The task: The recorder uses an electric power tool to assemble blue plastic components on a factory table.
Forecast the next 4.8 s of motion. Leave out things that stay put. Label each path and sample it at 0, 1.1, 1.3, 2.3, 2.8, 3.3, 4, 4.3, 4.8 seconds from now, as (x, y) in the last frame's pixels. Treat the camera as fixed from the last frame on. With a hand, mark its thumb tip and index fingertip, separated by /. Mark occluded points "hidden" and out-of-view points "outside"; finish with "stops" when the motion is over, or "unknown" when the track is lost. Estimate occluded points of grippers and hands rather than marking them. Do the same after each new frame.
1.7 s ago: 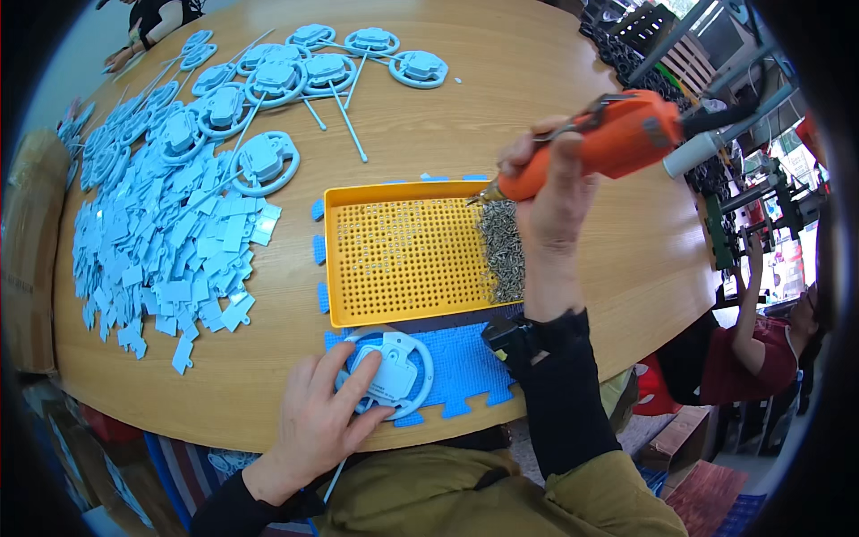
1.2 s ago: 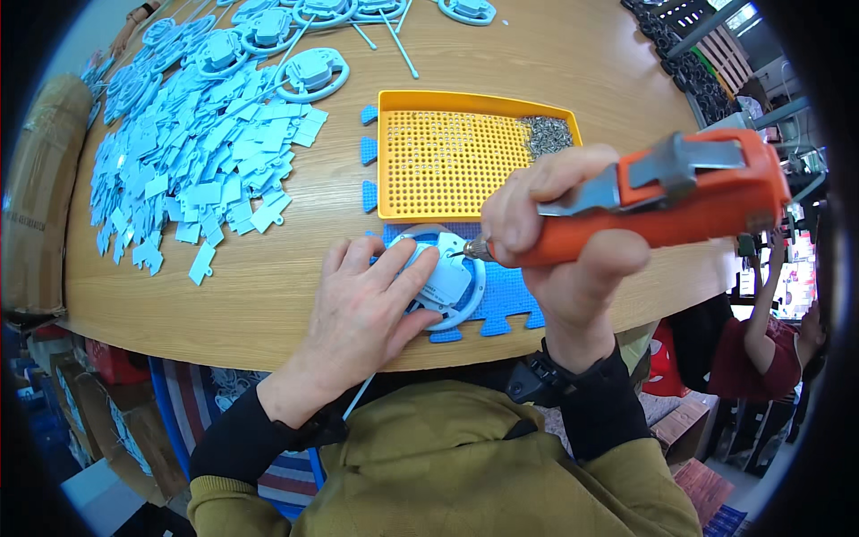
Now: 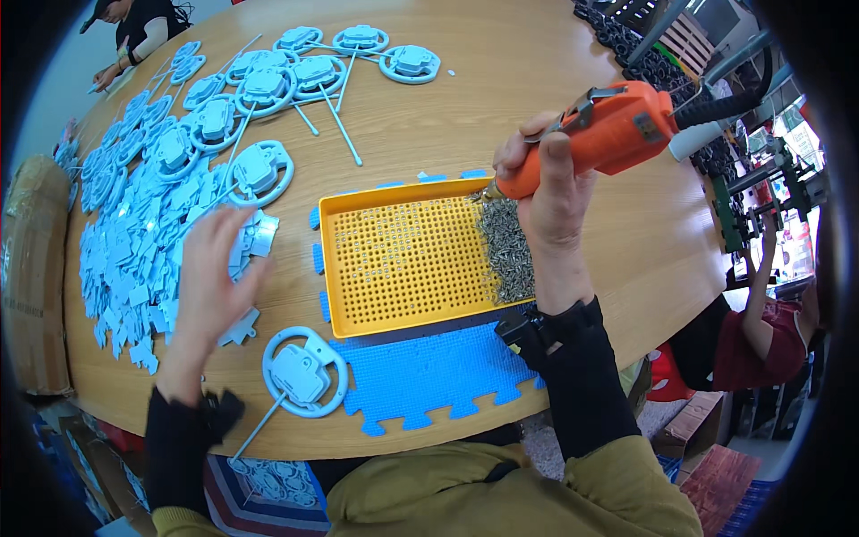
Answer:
orange electric screwdriver: (597, 137) (596, 373) (560, 414) (578, 397) (557, 260) (608, 260) (654, 236) (652, 239) (640, 238)
blue toy steering wheel with rod: (305, 372) (305, 372) (305, 372) (262, 409) hidden hidden hidden hidden hidden
blue toy steering wheel with rod: (258, 172) (400, 380) (401, 381) (360, 417) hidden hidden hidden hidden hidden
blue toy steering wheel with rod: (409, 63) (409, 63) (409, 63) (409, 63) (409, 63) (409, 63) (409, 63) (409, 63) (280, 145)
blue toy steering wheel with rod: (361, 39) (361, 39) (361, 39) (361, 39) (361, 39) (361, 39) (361, 39) (357, 61) (237, 144)
blue toy steering wheel with rod: (216, 119) (216, 119) (216, 119) (216, 119) (216, 119) (226, 134) (229, 232) stops
blue toy steering wheel with rod: (317, 75) (317, 75) (317, 75) (317, 75) (317, 75) (317, 75) (317, 75) (316, 112) (293, 125)
blue toy steering wheel with rod: (299, 39) (299, 39) (299, 39) (299, 39) (299, 39) (299, 39) (283, 41) (300, 59) (283, 86)
blue toy steering wheel with rod: hidden hidden hidden hidden (251, 62) (251, 62) (282, 75) (236, 107) (236, 107)
left hand: (258, 268)/(244, 214) (420, 404)/(400, 358) (424, 402)/(401, 357) (384, 441)/(349, 403) (240, 387)/(207, 340) (257, 101)/(232, 90) (351, 57)/(332, 28) (344, 86)/(340, 54) (185, 154)/(198, 132)
right hand: (545, 135)/(524, 125) (663, 431)/(530, 329) (560, 483)/(465, 375) (603, 464)/(502, 361) (569, 337)/(488, 251) (596, 320)/(520, 261) (654, 303)/(569, 237) (651, 304)/(571, 239) (639, 297)/(558, 226)

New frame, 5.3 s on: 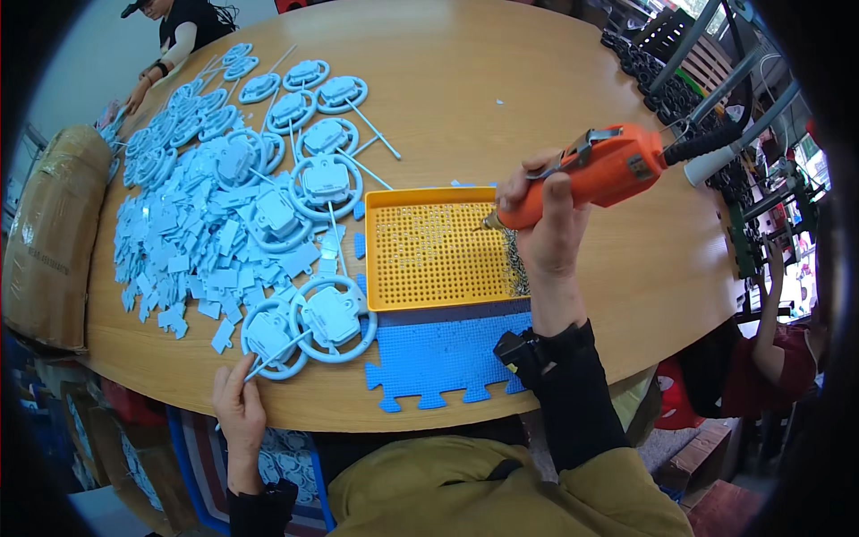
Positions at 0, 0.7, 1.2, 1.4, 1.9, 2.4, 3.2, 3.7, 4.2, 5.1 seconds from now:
orange electric screwdriver: (591, 172) (546, 155) (586, 175) (550, 292) (518, 342) (553, 196) (527, 167) (595, 308) (574, 346) (535, 180)
blue toy steering wheel with rod: (331, 317) (335, 315) (414, 362) (411, 362) (414, 363) (338, 368) (338, 368) (338, 368) (338, 368) hidden
blue toy steering wheel with rod: (274, 336) (275, 330) (275, 330) (275, 330) (275, 330) (275, 330) (437, 374) (442, 364) (443, 366) hidden
left hand: (248, 385)/(246, 355) (350, 344)/(319, 293) (429, 390)/(403, 339) (432, 383)/(407, 335) (440, 381)/(410, 335) (357, 384)/(315, 329) (451, 399)/(420, 348) (462, 387)/(427, 337) (464, 389)/(431, 338) (310, 328)/(281, 262)
right hand: (556, 177)/(533, 164) (511, 153)/(501, 156) (572, 167)/(536, 151) (598, 327)/(499, 265) (479, 400)/(451, 323) (541, 204)/(513, 184) (493, 171)/(486, 171) (642, 354)/(532, 285) (524, 406)/(490, 328) (489, 191)/(478, 179)

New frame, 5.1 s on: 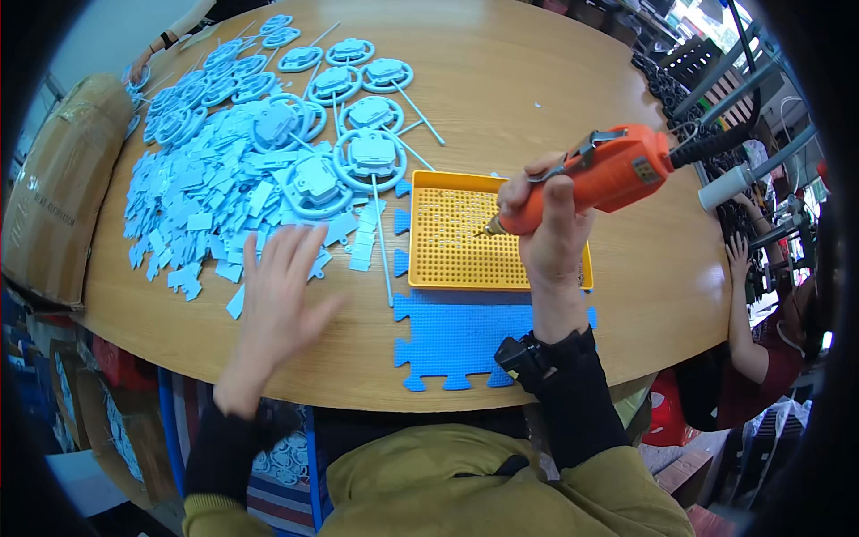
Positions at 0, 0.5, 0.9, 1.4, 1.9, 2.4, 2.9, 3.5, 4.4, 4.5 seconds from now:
orange electric screwdriver: (591, 175) (588, 177) (606, 183) (642, 307) (632, 361) (592, 292) (574, 272) (609, 337) (619, 370) (624, 368)
blue toy steering wheel with rod: (369, 157) (373, 160) (393, 241) (445, 341) (447, 341) (442, 334) (441, 336) (437, 338) (442, 335) (445, 338)
left hand: (335, 301)/(316, 228) (387, 189)/(379, 140) (392, 299)/(419, 226) (460, 357)/(462, 320) (453, 376)/(438, 363) (449, 362)/(434, 300) (452, 362)/(435, 305) (440, 363)/(440, 352) (458, 369)/(446, 361) (458, 370)/(447, 361)
right hand: (554, 177)/(533, 167) (553, 180)/(536, 173) (578, 185)/(554, 175) (697, 349)/(595, 278) (656, 431)/(548, 355) (559, 346)/(504, 277) (508, 327)/(486, 275) (664, 408)/(545, 328) (624, 440)/(546, 357) (624, 440)/(545, 357)

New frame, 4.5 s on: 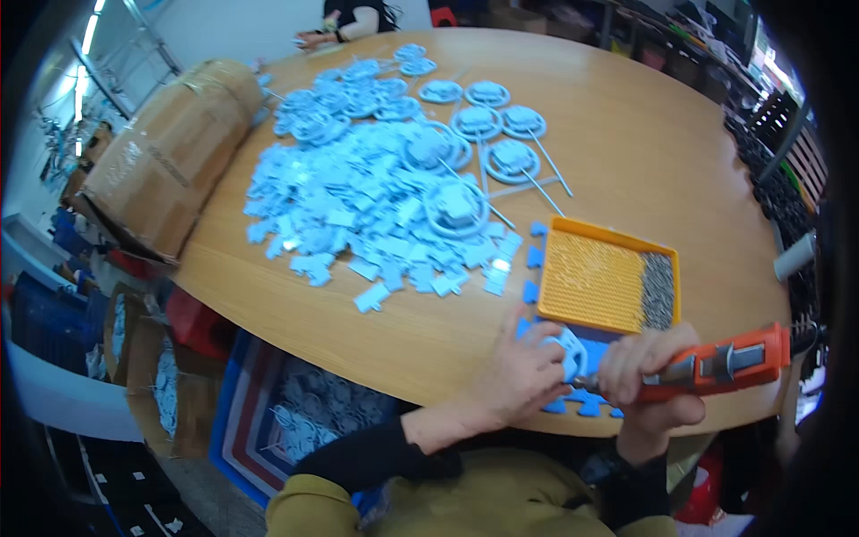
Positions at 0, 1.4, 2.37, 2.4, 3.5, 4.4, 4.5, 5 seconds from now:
orange electric screwdriver: (705, 365) (689, 321) (665, 305) (663, 298) (677, 231) (663, 337) (658, 334) (650, 327)
blue toy steering wheel with rod: (456, 207) (456, 207) (456, 207) (456, 207) (450, 219) (550, 363) stops
left hand: (561, 387)/(556, 376) (551, 382)/(553, 328) (554, 380)/(553, 329) (552, 381)/(550, 330) (453, 239)/(433, 196) (555, 388)/(558, 336) stops
right hand: (701, 420)/(652, 358) (674, 360)/(632, 306) (610, 341)/(599, 303) (622, 339)/(602, 300) (660, 240)/(636, 228) (647, 380)/(600, 323) (631, 375)/(592, 322) (639, 361)/(597, 314)

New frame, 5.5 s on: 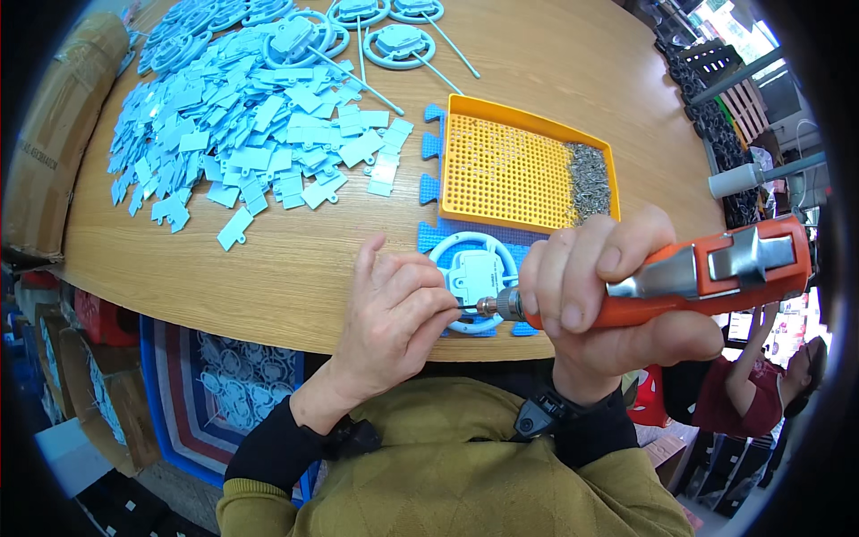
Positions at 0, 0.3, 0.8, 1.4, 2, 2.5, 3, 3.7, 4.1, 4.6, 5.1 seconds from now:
orange electric screwdriver: (664, 279) (678, 297) (641, 273) (687, 266) (698, 210) (730, 211) (728, 206) (724, 208) (687, 142) (666, 121) (667, 119)
blue toy steering wheel with rod: (472, 279) (475, 280) (471, 283) (395, 340) hidden hidden hidden hidden hidden hidden hidden
blue toy steering wheel with rod: outside outside outside outside outside outside (508, 33) (549, 24) (459, 305) (487, 288) (491, 287)
blue toy steering wheel with rod: (415, 8) (415, 8) (415, 8) (415, 8) (415, 8) (415, 8) (425, 33) stops
blue toy steering wheel with rod: outside outside outside outside outside outside outside (384, 0) stops
blue toy steering wheel with rod: (358, 11) (358, 11) (358, 11) (358, 11) (358, 11) (358, 11) (368, 48) (370, 37) stops
left hand: (451, 312)/(445, 304) (469, 331)/(461, 287) (478, 319)/(461, 249) (394, 372)/(370, 315) (309, 219)/(289, 156) outside (413, 48)/(405, 20) (510, 34)/(501, 31) (391, 331)/(394, 317) (465, 332)/(465, 267) (479, 331)/(474, 262)
right hand: (731, 355)/(621, 255) (705, 374)/(594, 250) (584, 348)/(528, 244) (689, 297)/(603, 255) (698, 246)/(642, 195) (743, 249)/(702, 201) (732, 229)/(695, 192) (730, 229)/(684, 189) (681, 140)/(643, 118) (654, 106)/(632, 105) (658, 106)/(635, 102)

